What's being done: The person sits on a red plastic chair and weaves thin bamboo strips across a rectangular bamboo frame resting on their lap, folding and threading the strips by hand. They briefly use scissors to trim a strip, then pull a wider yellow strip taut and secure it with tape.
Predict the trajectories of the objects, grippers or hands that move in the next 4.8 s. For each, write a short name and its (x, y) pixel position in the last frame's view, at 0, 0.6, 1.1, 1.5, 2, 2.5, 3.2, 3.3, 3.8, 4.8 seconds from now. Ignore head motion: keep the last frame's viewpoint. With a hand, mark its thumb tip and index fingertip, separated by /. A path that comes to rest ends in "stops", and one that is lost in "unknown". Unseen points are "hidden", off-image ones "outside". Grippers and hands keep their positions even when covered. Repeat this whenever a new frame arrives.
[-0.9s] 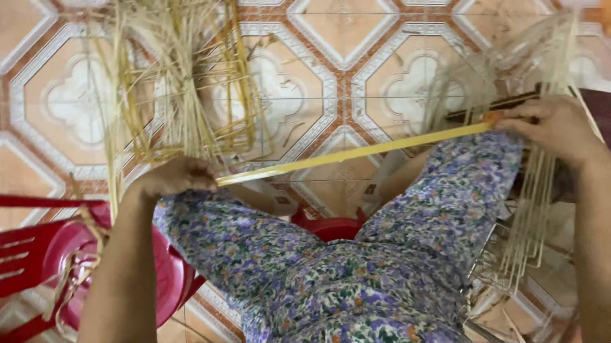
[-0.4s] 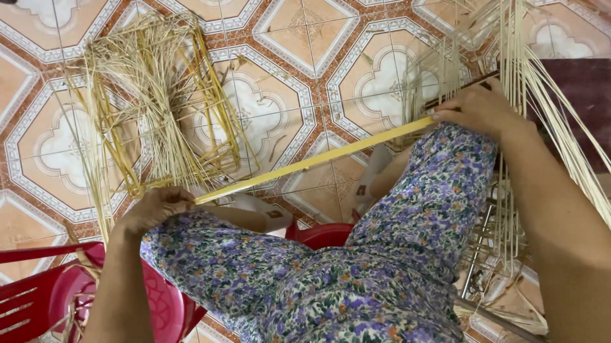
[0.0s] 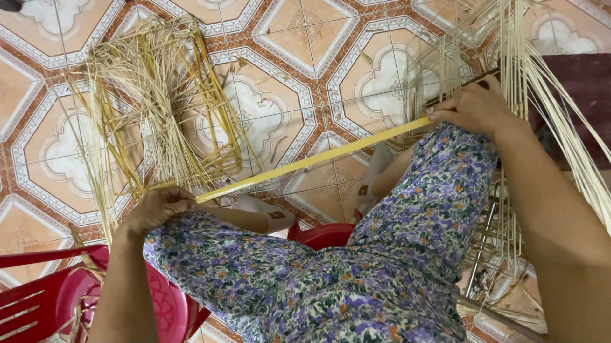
roll of yellow tape: (439, 114) (434, 114) (437, 115) (431, 112) (436, 104) (426, 112) (454, 137) (379, 139) (232, 168) (451, 127)
left hand: (192, 205)/(193, 202) (192, 202)/(194, 197) (191, 200)/(193, 195) (194, 194)/(197, 184) (273, 165)/(274, 161) (408, 121)/(404, 118) (347, 175)/(363, 173) (296, 170)/(308, 172) (202, 179)/(212, 176) (191, 187)/(197, 187)
right hand: (434, 119)/(438, 114) (428, 115)/(435, 111) (431, 118)/(439, 115) (429, 112)/(435, 110) (430, 105)/(434, 105) (424, 110)/(430, 116) (482, 106)/(459, 118) (421, 133)/(402, 148) (254, 171)/(243, 169) (462, 123)/(458, 120)

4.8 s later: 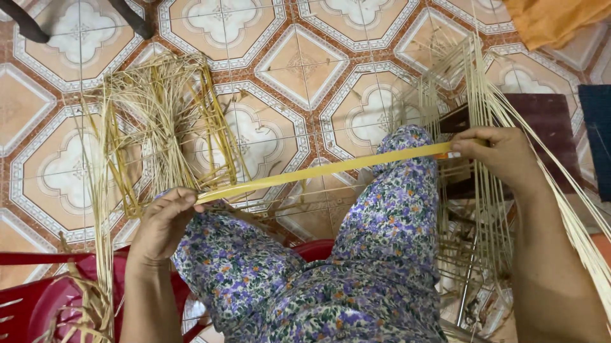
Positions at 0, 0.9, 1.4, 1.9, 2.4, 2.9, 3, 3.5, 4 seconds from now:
roll of yellow tape: (449, 150) (437, 150) (419, 157) (247, 146) (210, 186) (338, 131) (395, 117) (421, 129) (414, 131)
left hand: (188, 197)/(194, 198) (341, 165)/(336, 160) (390, 161)/(379, 161) (187, 160)/(197, 170) (173, 195)/(180, 197) (176, 200)/(178, 203) (175, 202)/(177, 203) (168, 203)/(172, 206) (168, 203)/(171, 207)
right hand: (458, 147)/(454, 143) (440, 146)/(441, 140) (442, 155)/(439, 155) (269, 145)/(271, 149) (224, 186)/(231, 185) (348, 126)/(349, 126) (408, 114)/(410, 114) (416, 131)/(423, 125) (408, 133)/(414, 131)

